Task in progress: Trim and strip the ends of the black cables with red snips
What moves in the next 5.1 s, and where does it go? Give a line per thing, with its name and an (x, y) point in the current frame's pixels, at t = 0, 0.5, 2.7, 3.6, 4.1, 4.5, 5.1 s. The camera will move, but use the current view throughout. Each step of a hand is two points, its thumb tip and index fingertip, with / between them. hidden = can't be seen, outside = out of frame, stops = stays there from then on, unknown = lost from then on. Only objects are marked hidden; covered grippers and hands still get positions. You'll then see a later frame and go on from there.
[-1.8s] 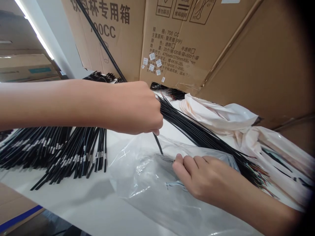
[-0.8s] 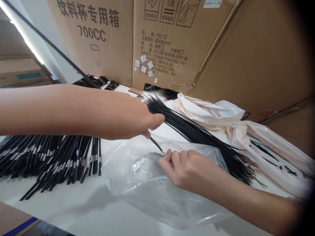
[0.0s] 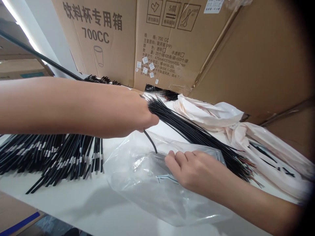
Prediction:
black cable: (66, 72) (76, 64) hidden hidden hidden hidden hidden
left hand: (127, 112)/(132, 127) (127, 116)/(133, 131) (209, 164)/(156, 146) unknown

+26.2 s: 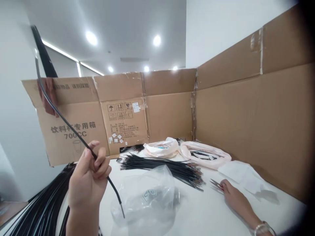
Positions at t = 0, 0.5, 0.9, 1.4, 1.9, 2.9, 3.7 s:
black cable: (71, 128) (117, 133) (110, 129) (130, 135) (125, 131) (131, 141) (132, 142)
red thread snips: (220, 187) (218, 188) (211, 177) (150, 166) (147, 173) (144, 173) (143, 173)
left hand: (92, 150)/(96, 147) (123, 149)/(126, 151) (119, 139)/(122, 131) (130, 143)/(136, 145) (128, 143)/(132, 144) (132, 145)/(136, 144) (130, 148)/(136, 144)
right hand: (219, 184)/(220, 187) (221, 185)/(221, 189) (209, 178)/(210, 176) (149, 168)/(150, 166) (147, 172)/(148, 172) stops

